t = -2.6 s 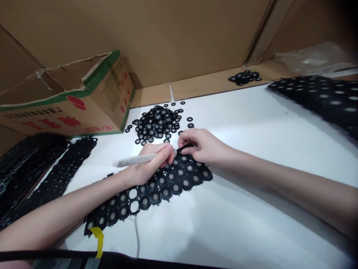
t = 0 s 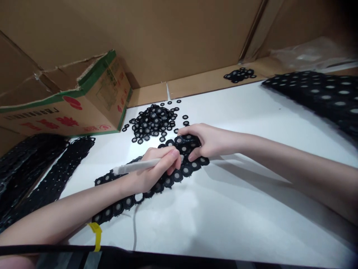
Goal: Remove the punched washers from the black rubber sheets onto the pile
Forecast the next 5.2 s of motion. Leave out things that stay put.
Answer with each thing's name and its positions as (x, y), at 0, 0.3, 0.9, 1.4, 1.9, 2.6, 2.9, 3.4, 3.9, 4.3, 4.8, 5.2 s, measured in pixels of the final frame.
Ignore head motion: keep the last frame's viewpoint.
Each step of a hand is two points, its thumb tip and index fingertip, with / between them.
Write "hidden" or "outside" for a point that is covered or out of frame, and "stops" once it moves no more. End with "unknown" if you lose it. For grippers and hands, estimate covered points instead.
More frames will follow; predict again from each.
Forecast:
white pen-shaped tool: (145, 164) (148, 166) (148, 163) (149, 162) (148, 170) (153, 176) (156, 175) (136, 147) (137, 151) (141, 154) (137, 164) (141, 164)
left hand: (177, 150)/(176, 170) (180, 152)/(176, 174) (178, 150)/(177, 171) (180, 151)/(176, 172) (182, 159)/(179, 183) (191, 166)/(181, 190) (192, 168)/(181, 193) (163, 138)/(161, 159) (163, 140)/(162, 159) (168, 143)/(164, 163) (166, 151)/(164, 172) (171, 152)/(166, 173)
right hand: (188, 158)/(174, 135) (188, 158)/(174, 136) (188, 159)/(174, 135) (189, 158)/(173, 139) (197, 171)/(181, 150) (195, 174)/(187, 154) (196, 173)/(188, 153) (174, 148)/(176, 148) (178, 145)/(178, 148) (178, 145)/(177, 148) (181, 158)/(179, 152) (182, 158)/(181, 154)

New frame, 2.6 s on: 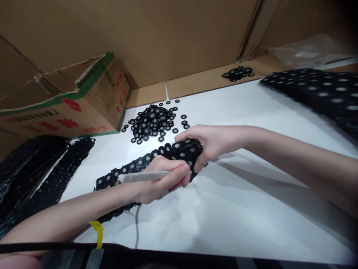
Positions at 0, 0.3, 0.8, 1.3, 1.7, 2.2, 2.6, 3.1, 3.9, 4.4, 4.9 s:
white pen-shaped tool: (152, 176) (155, 175) (134, 148) (136, 152) (140, 154) (136, 164) (140, 165) (128, 167) (140, 175) (139, 178) (139, 184)
left hand: (188, 165)/(180, 189) (189, 167)/(179, 192) (162, 138)/(159, 159) (161, 140)/(161, 159) (166, 143)/(163, 162) (165, 151)/(163, 171) (170, 152)/(165, 173) (161, 152)/(163, 176) (170, 160)/(168, 184) (172, 162)/(170, 186) (175, 170)/(171, 197)
right hand: (193, 173)/(186, 154) (194, 172)/(186, 152) (173, 148)/(175, 148) (177, 145)/(177, 147) (177, 145)/(175, 148) (179, 158)/(178, 152) (180, 157)/(180, 154) (184, 165)/(174, 154) (186, 166)/(174, 156) (187, 176)/(179, 157) (193, 176)/(184, 159)

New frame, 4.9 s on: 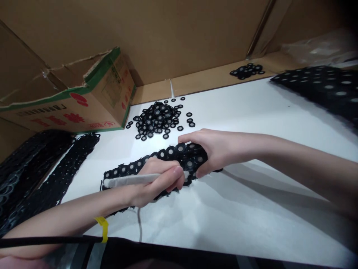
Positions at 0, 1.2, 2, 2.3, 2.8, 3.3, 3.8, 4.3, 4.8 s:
white pen-shaped tool: (144, 179) (137, 153) (144, 161) (135, 162) (140, 169) (140, 169) (140, 177) (142, 180) (144, 186)
black punched rubber sheet: (159, 175) (165, 179) (166, 180) (166, 179) (166, 179) (166, 178) (166, 178) (168, 176) (169, 177)
left hand: (181, 167)/(176, 193) (165, 143)/(163, 163) (173, 149)/(168, 169) (164, 146)/(166, 167) (171, 153)/(170, 175) (171, 154)/(169, 176) (175, 163)/(172, 189) (177, 165)/(175, 190) (182, 172)/(175, 200)
right hand: (198, 174)/(189, 157) (179, 149)/(183, 150) (183, 148)/(182, 151) (181, 163)/(181, 153) (183, 161)/(182, 156) (184, 174)/(181, 158) (189, 174)/(185, 159) (190, 184)/(182, 161) (196, 188)/(185, 162)

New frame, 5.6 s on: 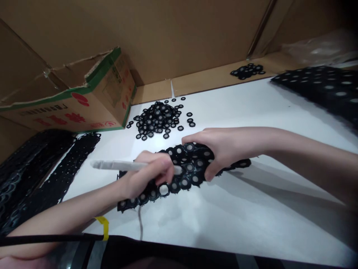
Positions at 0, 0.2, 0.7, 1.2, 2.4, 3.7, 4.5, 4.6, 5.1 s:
white pen-shaped tool: (135, 167) (137, 155) (144, 158) (137, 156) (143, 175) (148, 181) (151, 188) (152, 189) (138, 155)
black punched rubber sheet: (178, 170) (177, 172) (178, 172) (178, 171) (181, 171) (185, 172) (186, 172) (186, 172) (189, 167)
left hand: (171, 157)/(167, 185) (165, 143)/(165, 163) (170, 144)/(168, 163) (165, 142)/(167, 164) (176, 160)/(172, 186) (179, 165)/(179, 185) (188, 178)/(181, 204) (191, 182)/(182, 208) (168, 146)/(167, 168)
right hand: (205, 182)/(190, 155) (182, 154)/(185, 149) (183, 147)/(188, 148) (183, 161)/(183, 153) (194, 173)/(186, 155) (201, 190)/(189, 162) (202, 190)/(188, 164) (203, 191)/(188, 165) (193, 171)/(188, 150)

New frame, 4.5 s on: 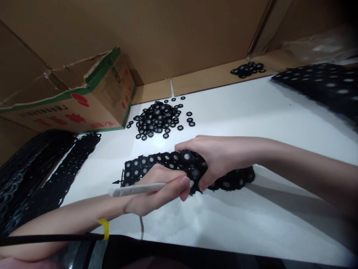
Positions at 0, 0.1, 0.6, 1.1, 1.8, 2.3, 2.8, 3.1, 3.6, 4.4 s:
white pen-shaped tool: (150, 188) (151, 189) (137, 155) (144, 157) (139, 163) (148, 168) (137, 172) (143, 177) (148, 184) (149, 185)
black punched rubber sheet: (185, 172) (185, 172) (188, 167) (188, 167) (188, 167) (189, 168) (189, 168) (190, 169) (189, 169) (194, 167)
left hand: (187, 178)/(180, 204) (189, 182)/(181, 208) (167, 145)/(166, 168) (171, 144)/(171, 162) (169, 148)/(169, 171) (178, 155)/(174, 177) (172, 157)/(172, 181) (177, 164)/(175, 188) (185, 172)/(179, 196) (186, 174)/(181, 199)
right hand: (201, 190)/(187, 164) (202, 191)/(187, 165) (192, 171)/(187, 150) (182, 148)/(188, 148) (186, 162)/(185, 154) (187, 162)/(187, 154) (192, 174)/(183, 155) (192, 175)/(180, 153) (192, 174)/(173, 149) (197, 182)/(173, 148)

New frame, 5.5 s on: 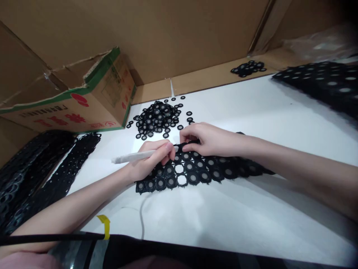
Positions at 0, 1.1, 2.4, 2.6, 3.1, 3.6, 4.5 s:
white pen-shaped tool: (144, 155) (145, 163) (147, 178) (148, 179) (139, 182) (147, 191) (146, 156)
black punched rubber sheet: (199, 163) (200, 164) (202, 165) (202, 165) (207, 168) (208, 169) (211, 165)
left hand: (171, 143)/(172, 161) (174, 151)/(174, 172) (180, 164)/(177, 189) (185, 169)/(178, 194) (177, 169)/(173, 194) (186, 182)/(177, 206) (173, 143)/(172, 162)
right hand: (183, 149)/(188, 149) (190, 160)/(197, 154) (191, 173)/(173, 144) (193, 173)/(175, 151) (198, 186)/(188, 164) (199, 185)/(185, 167) (185, 148)/(188, 148)

